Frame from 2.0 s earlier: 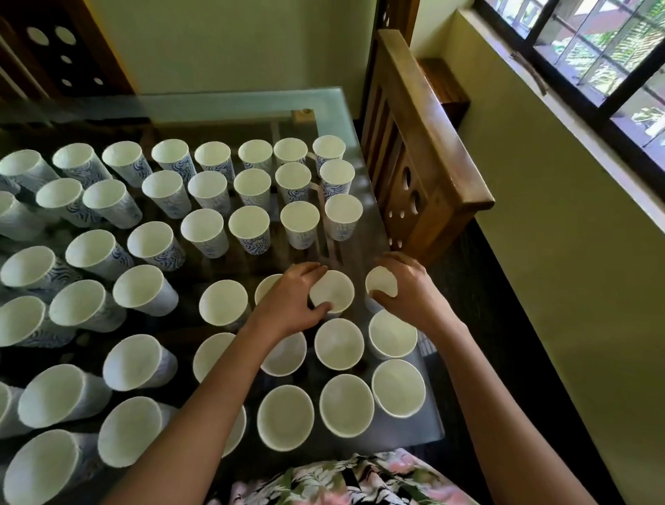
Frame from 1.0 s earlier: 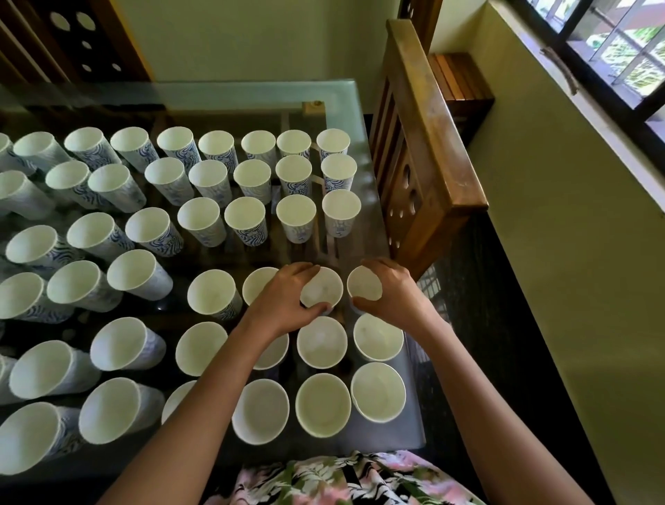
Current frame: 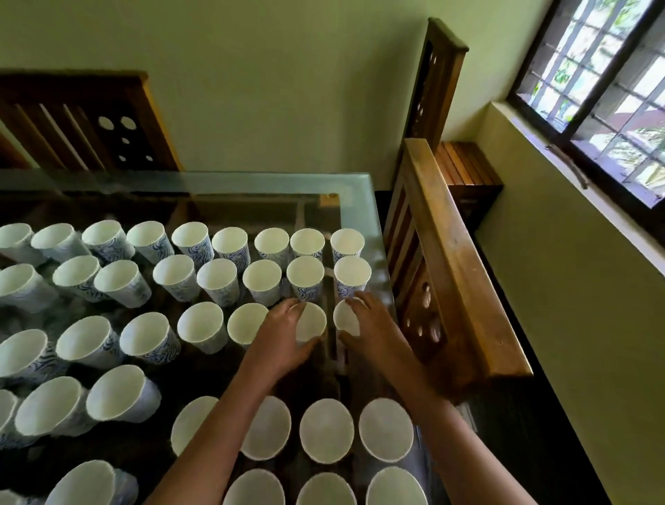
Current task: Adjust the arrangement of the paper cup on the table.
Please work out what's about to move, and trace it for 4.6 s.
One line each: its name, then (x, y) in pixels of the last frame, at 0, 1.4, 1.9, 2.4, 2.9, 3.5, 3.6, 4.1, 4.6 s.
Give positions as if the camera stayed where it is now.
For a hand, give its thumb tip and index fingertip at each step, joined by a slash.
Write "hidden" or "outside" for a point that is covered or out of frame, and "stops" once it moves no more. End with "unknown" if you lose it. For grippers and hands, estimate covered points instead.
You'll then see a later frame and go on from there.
white paper cup with blue pattern: (309, 324) (338, 361) (336, 363) (325, 364) (313, 365) stops
white paper cup with blue pattern: (350, 318) (375, 360) (375, 360) (387, 364) stops
white paper cup with blue pattern: (203, 327) (203, 327) (203, 327) (203, 327) (211, 318) (216, 329) (218, 336) (226, 362) (227, 361)
white paper cup with blue pattern: (247, 325) (247, 325) (247, 325) (247, 325) (248, 320) (253, 329) (257, 335) (265, 359) (267, 361)
left hand: (320, 334)/(305, 294) (347, 380)/(340, 326) (347, 379)/(339, 326) (262, 355)/(255, 317) (217, 322)/(208, 285) (224, 336)/(215, 298) (226, 343)/(217, 303) (231, 374)/(226, 327) (233, 371)/(227, 326)
right hand: (338, 330)/(345, 293) (359, 369)/(369, 327) (359, 365)/(370, 324) (282, 354)/(291, 318) (232, 333)/(250, 288) (234, 345)/(252, 301) (238, 351)/(256, 306) (245, 376)/(262, 325) (248, 380)/(264, 326)

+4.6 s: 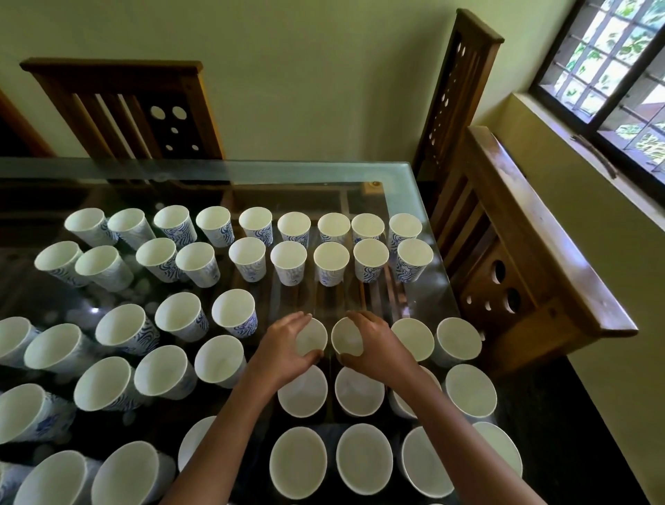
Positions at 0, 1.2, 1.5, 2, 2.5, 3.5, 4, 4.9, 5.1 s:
white paper cup with blue pattern: (289, 261) (293, 259) (294, 258) (303, 278) (310, 299) (314, 294) (301, 297) stops
white paper cup with blue pattern: (331, 262) (327, 258) (327, 256) (334, 271) (342, 294) (346, 288) (355, 286) stops
white paper cup with blue pattern: (370, 259) (370, 259) (370, 259) (370, 259) (370, 259) (370, 259) (369, 258) (390, 271) (399, 284)
white paper cup with blue pattern: (412, 259) (412, 259) (412, 259) (412, 259) (412, 259) (412, 259) (408, 254) (423, 266) (434, 280)
left hand: (323, 346)/(311, 305) (304, 255)/(290, 228) (305, 252)/(291, 227) (315, 277)/(301, 248) (322, 301)/(308, 269) (326, 295)/(313, 264) (374, 260)/(359, 234) (403, 278)/(389, 246) (411, 294)/(398, 259)
right hand: (338, 353)/(346, 305) (315, 265)/(321, 233) (316, 263)/(323, 235) (324, 279)/(329, 248) (332, 301)/(336, 269) (336, 297)/(342, 263) (398, 259)/(407, 240) (410, 272)/(420, 253) (421, 287)/(431, 264)

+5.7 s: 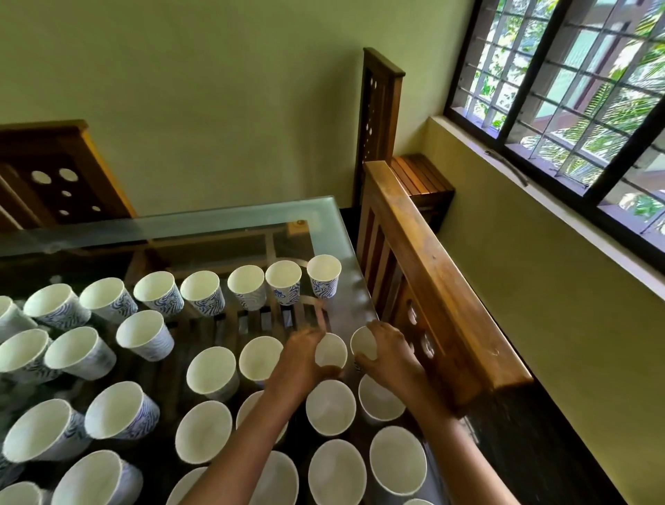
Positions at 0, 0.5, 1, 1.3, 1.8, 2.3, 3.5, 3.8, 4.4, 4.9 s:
white paper cup with blue pattern: (259, 416) (259, 416) (259, 416) (259, 416) (259, 416) (259, 416) (259, 416) (260, 417) (271, 409) (275, 405)
left hand: (346, 364)/(328, 323) (343, 357)/(327, 319) (308, 359)/(293, 321) (277, 365)/(259, 327) (277, 368)/(259, 329) (278, 372)/(261, 331) (209, 418)/(193, 381) (216, 447)/(190, 408) stops
right hand: (353, 348)/(363, 315) (353, 344)/(362, 312) (335, 349)/(343, 314) (307, 361)/(312, 323) (305, 362)/(311, 326) (307, 363)/(313, 326) (249, 405)/(255, 358) (239, 444)/(249, 387) (249, 445)/(251, 384) (252, 440)/(259, 389)

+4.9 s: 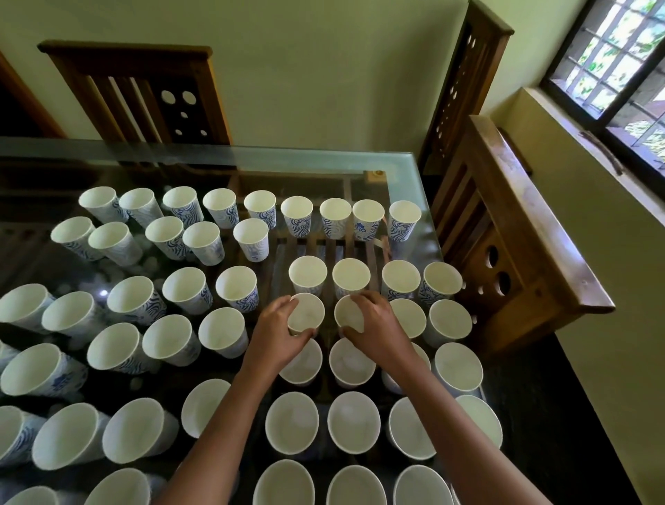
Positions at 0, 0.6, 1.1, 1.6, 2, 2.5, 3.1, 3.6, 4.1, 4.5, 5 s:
white paper cup with blue pattern: (367, 218) (367, 218) (367, 218) (367, 218) (367, 218) (367, 218) (367, 218) (375, 214) (391, 231) (399, 243) (404, 245)
white paper cup with blue pattern: (404, 219) (404, 219) (404, 219) (404, 219) (404, 219) (404, 219) (401, 216) (401, 216) (418, 236) (428, 244) (432, 245)
left hand: (314, 325)/(296, 294) (314, 305)/(297, 277) (323, 276)/(305, 251) (321, 277)/(305, 251) (321, 277)/(305, 251) (301, 262)/(286, 236) (366, 217)/(357, 190) (384, 212)/(375, 187) (401, 235)/(393, 207) (409, 248)/(400, 221) (414, 252)/(403, 222)
right hand: (342, 326)/(349, 291) (348, 308)/(354, 278) (336, 283)/(345, 256) (338, 283)/(349, 254) (339, 280)/(347, 251) (322, 265)/(329, 240) (391, 218)/(403, 197) (391, 216)/(402, 196) (409, 236)/(421, 213) (419, 245)/(434, 220) (420, 249)/(436, 226)

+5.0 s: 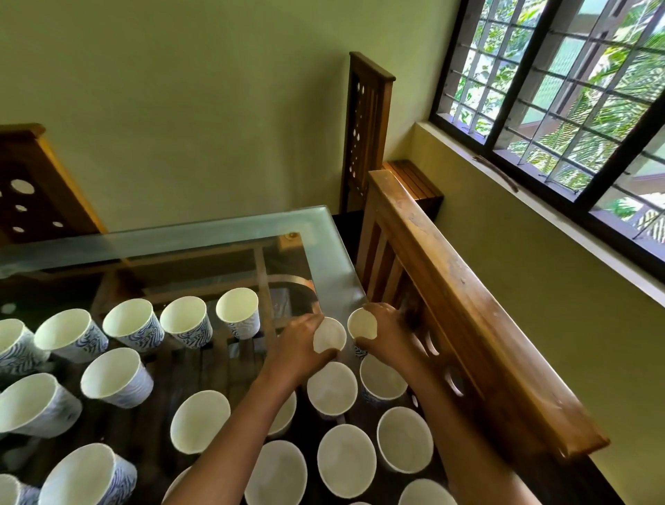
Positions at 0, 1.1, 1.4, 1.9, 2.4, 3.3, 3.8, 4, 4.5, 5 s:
white paper cup with blue pattern: (187, 320) (187, 320) (192, 318) (196, 318) (210, 346) (217, 358) (209, 358) stops
white paper cup with blue pattern: (239, 311) (239, 311) (238, 310) (236, 310) (252, 334) (260, 348) stops
left hand: (342, 344)/(323, 305) (240, 320)/(223, 290) (200, 317)/(175, 290) (205, 317)/(181, 291) (221, 349)/(197, 315) (229, 365)/(205, 326) (209, 411)/(190, 366) outside/(197, 454) outside outside
right hand: (350, 339)/(363, 301) (262, 326)/(268, 292) (228, 317)/(233, 280) (222, 323)/(227, 284) (239, 350)/(243, 306) (247, 369)/(253, 317) (251, 411)/(254, 358) outside/(263, 444) outside outside

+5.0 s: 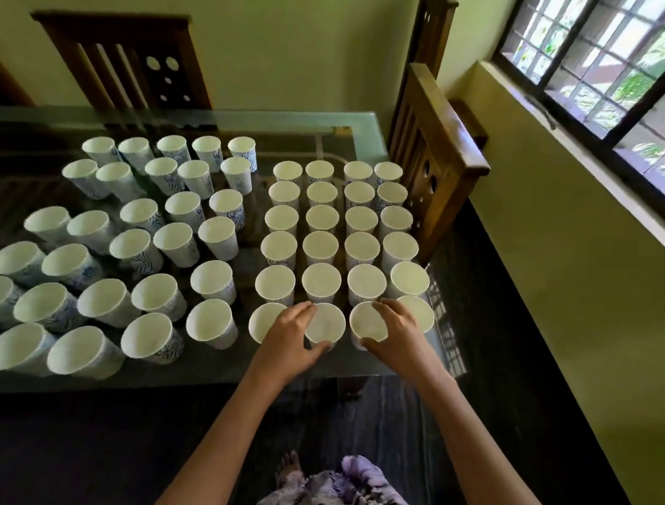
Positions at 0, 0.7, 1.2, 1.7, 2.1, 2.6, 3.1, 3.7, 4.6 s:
white paper cup with blue pattern: (417, 313) (417, 313) (407, 316) (409, 317) (416, 323) (418, 323) (424, 325) stops
left hand: (331, 337)/(316, 295) (340, 335)/(327, 292) (354, 333)/(340, 291) (377, 335)/(364, 293) (378, 336)/(365, 296) (378, 336)/(366, 296) (347, 333)/(332, 296) (342, 335)/(331, 298) (294, 334)/(279, 302)
right hand: (358, 339)/(370, 297) (360, 337)/(370, 296) (392, 315)/(400, 284) (398, 327)/(416, 291) (405, 334)/(423, 296) (405, 330)/(424, 288) (362, 335)/(372, 293) (361, 339)/(371, 295) (317, 339)/(323, 292)

